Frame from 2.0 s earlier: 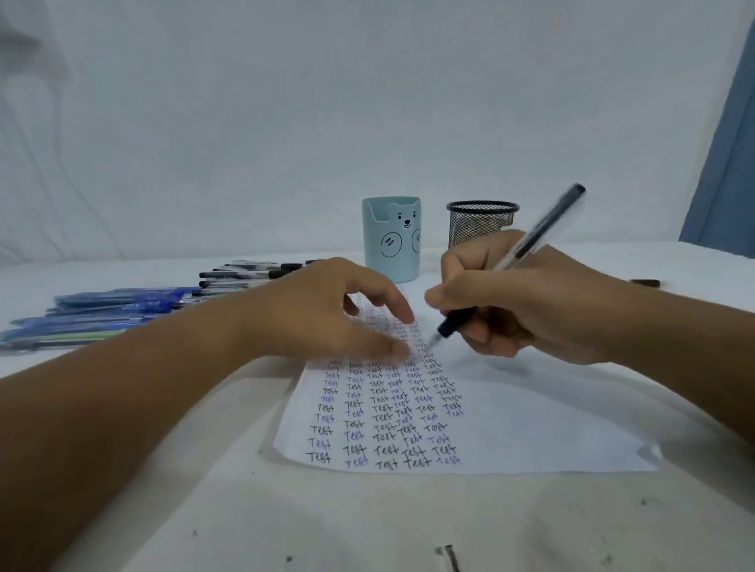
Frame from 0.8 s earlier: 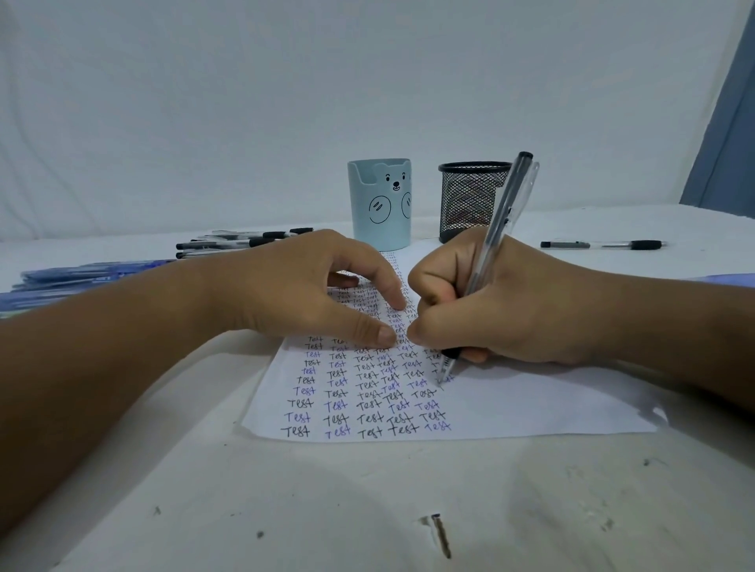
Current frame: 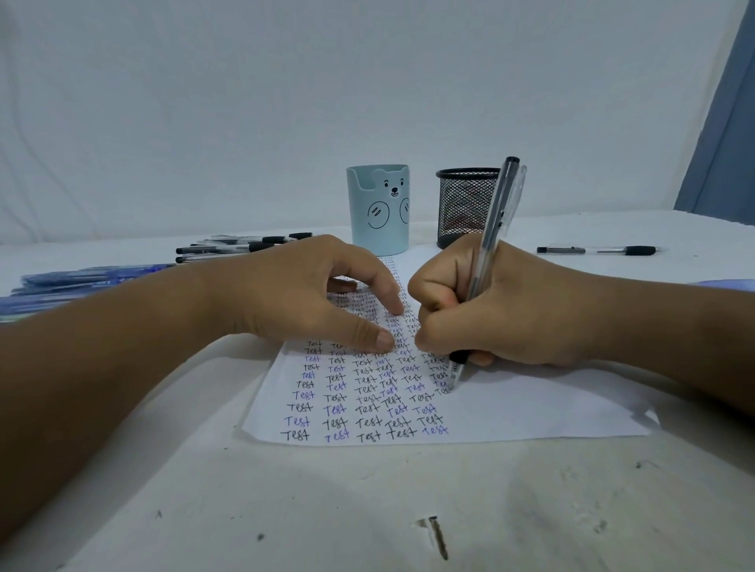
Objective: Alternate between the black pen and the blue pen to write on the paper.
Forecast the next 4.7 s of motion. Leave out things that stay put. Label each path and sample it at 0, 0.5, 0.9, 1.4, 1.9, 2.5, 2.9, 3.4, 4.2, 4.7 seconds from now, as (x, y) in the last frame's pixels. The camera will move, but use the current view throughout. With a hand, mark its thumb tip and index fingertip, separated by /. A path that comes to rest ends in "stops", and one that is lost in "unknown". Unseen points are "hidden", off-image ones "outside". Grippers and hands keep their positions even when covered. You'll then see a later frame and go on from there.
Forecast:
clear pen with black grip: (481, 272) (488, 267) (480, 228) (493, 215) (584, 230) (612, 253) stops
blue retractable pen: hidden hidden hidden hidden hidden hidden hidden hidden (114, 135) (319, 202)
left hand: (398, 347)/(407, 313) (398, 347)/(409, 316) (397, 348)/(408, 315) (421, 326)/(409, 317) (409, 301)/(416, 290) (394, 277)/(398, 270) (200, 230)/(221, 228) (84, 307)/(107, 294) (81, 73)/(91, 65) (262, 133)/(271, 136)
right hand: (425, 339)/(482, 310) (422, 340)/(481, 309) (448, 164)/(421, 215) (444, 179)/(447, 212) (564, 241)/(544, 242) (595, 233)/(558, 240) (339, 317)/(325, 318) (314, 343)/(298, 339) (313, 341)/(297, 339) (362, 274)/(368, 246)

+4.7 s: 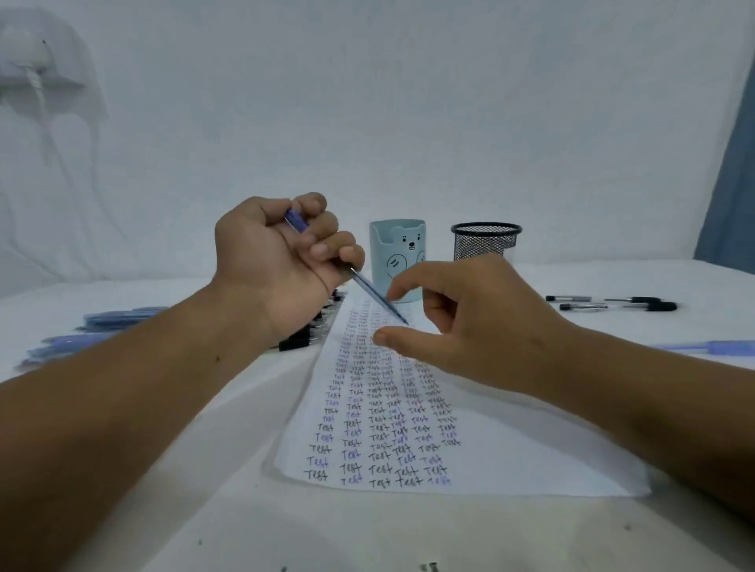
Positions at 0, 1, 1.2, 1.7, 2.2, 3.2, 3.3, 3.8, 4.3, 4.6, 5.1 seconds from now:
blue retractable pen: (346, 267) (488, 366) (494, 372) (498, 372) (497, 369) (519, 297) (529, 292) (606, 289) (712, 356) stops
left hand: (301, 211)/(309, 214) (434, 365)/(449, 362) (435, 365)/(450, 362) (434, 366)/(449, 363) (432, 363)/(447, 361) (427, 363)/(445, 361) (426, 363)/(446, 360) (426, 359)/(443, 360) (435, 360)/(452, 361) (367, 299)/(390, 304) (275, 353)/(276, 329)
right hand: (381, 334)/(387, 305) (424, 401)/(486, 408) (425, 406)/(489, 412) (429, 403)/(493, 403) (434, 405)/(496, 398) (508, 227)/(485, 273) (512, 241)/(491, 279) (558, 271)/(539, 271) (609, 313)/(594, 320) (478, 321)/(465, 328) (396, 373)/(391, 371)

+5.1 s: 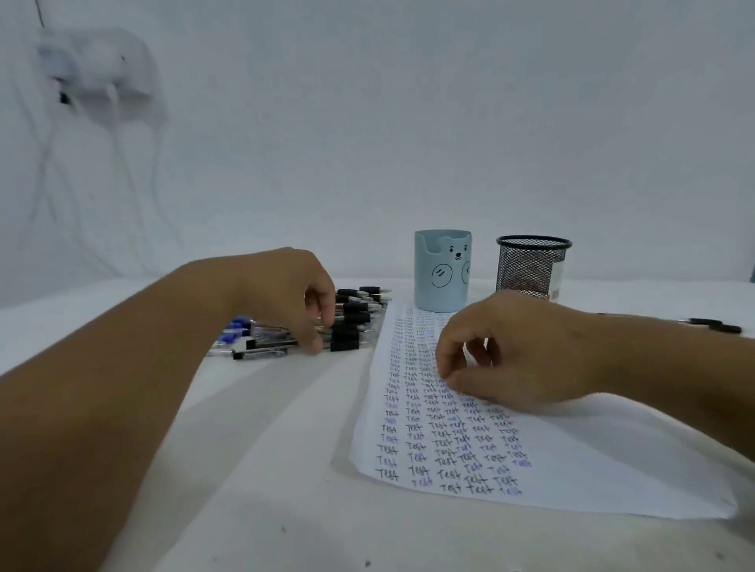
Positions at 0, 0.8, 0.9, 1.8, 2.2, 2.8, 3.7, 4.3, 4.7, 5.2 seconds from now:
clear pen with black grip: hidden (326, 294) (348, 258) (472, 278) (536, 286) (559, 346) (554, 351) (558, 347) (555, 346) (550, 298)
left hand: (324, 355)/(326, 331) (342, 293)/(344, 287) (358, 260)/(351, 249) (441, 305)/(441, 297) (495, 322)/(483, 308) (464, 411)/(464, 375) (456, 406)/(471, 373) (455, 406)/(471, 374) (458, 409)/(472, 375) (471, 393)/(474, 371)
right hand: (448, 381)/(443, 379) (462, 384)/(452, 383) (461, 380)/(449, 374) (540, 235)/(505, 252) (478, 292)/(517, 302) (474, 408)/(550, 397) (488, 418)/(551, 403) (495, 416)/(554, 402) (496, 418)/(556, 401) (531, 242)/(500, 274)

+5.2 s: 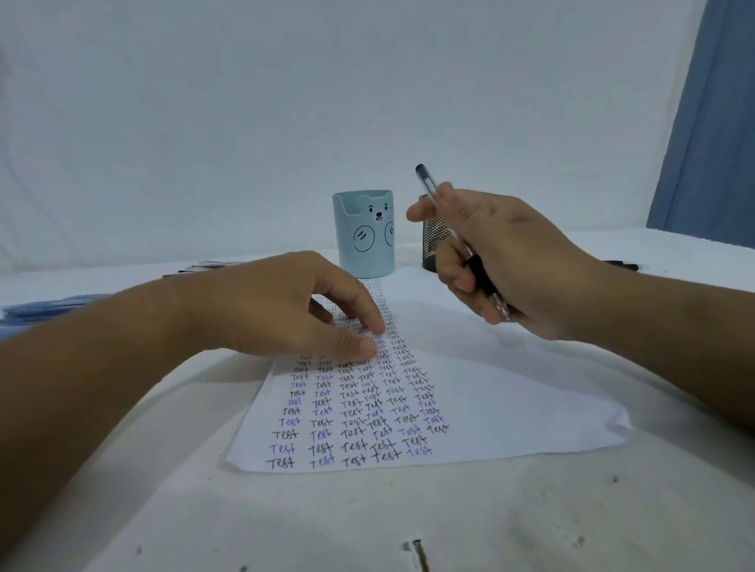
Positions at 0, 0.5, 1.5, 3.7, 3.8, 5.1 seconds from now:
clear pen with black grip: (461, 244) (451, 241) (583, 275) hidden hidden (589, 279)
left hand: (386, 353)/(393, 331) (387, 337)/(394, 333) (381, 306)/(380, 306) unknown
right hand: (437, 184)/(411, 224) (426, 204)/(409, 234) (574, 280)/(568, 267) unknown

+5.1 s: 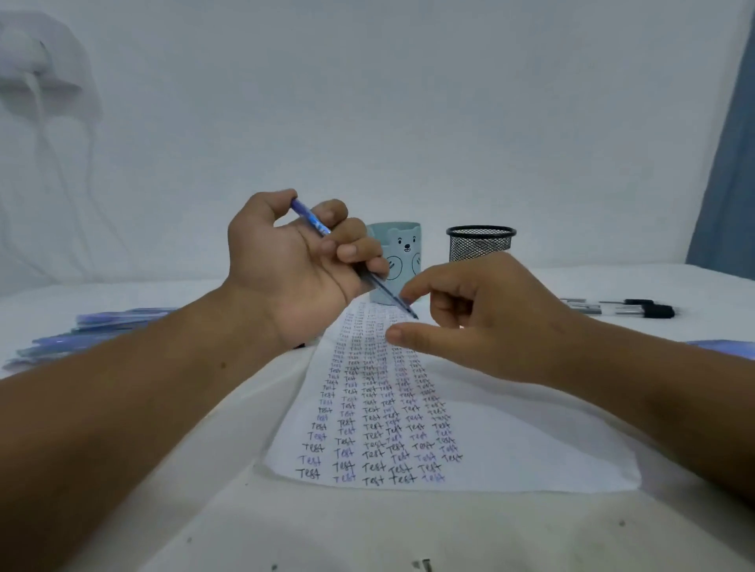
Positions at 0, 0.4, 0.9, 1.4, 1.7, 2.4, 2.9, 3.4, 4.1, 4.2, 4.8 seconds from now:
blue retractable pen: (353, 258) (489, 307) (473, 363) (470, 369) (467, 370) (471, 365) (471, 362) (497, 301) (581, 256) (609, 280) (698, 350)
left hand: (308, 196)/(322, 224) (341, 200)/(384, 247) (416, 372)/(422, 363) (418, 376)/(421, 367) (413, 376)/(422, 367) (415, 376)/(422, 365) (412, 378)/(424, 368) (423, 374)/(426, 361) (431, 374)/(430, 355) (434, 374)/(430, 353) (404, 331)/(410, 327)
right hand: (392, 333)/(396, 314) (411, 330)/(440, 342) (409, 403)/(484, 402) (413, 409)/(458, 418) (418, 408)/(480, 399) (426, 413)/(485, 405) (426, 417)/(486, 403) (478, 219)/(454, 272) (538, 259)/(528, 262) (577, 288)/(563, 286) (503, 300)/(487, 307)

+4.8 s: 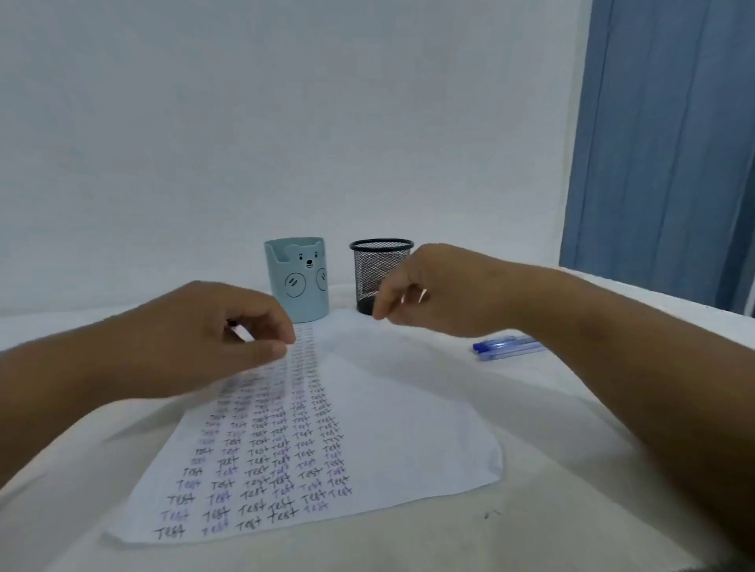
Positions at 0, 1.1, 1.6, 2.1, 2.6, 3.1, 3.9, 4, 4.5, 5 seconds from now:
clear pen with black grip: hidden (243, 330) (296, 293) (298, 301) (382, 300) (374, 323) (352, 362) stops
left hand: (292, 352)/(298, 348) (257, 340)/(250, 333) (222, 261)/(267, 282) (235, 281)/(261, 291) (285, 374)/(295, 364) (296, 400)/(307, 379) (294, 402)/(300, 390) stops
right hand: (392, 312)/(377, 319) (286, 333)/(272, 298) (342, 305)/(340, 312) (344, 311)/(340, 317) (307, 351)/(334, 364) (303, 394)/(354, 401) (302, 461)/(356, 452) (301, 458)/(355, 448) (309, 460)/(360, 446) (317, 453)/(362, 437)

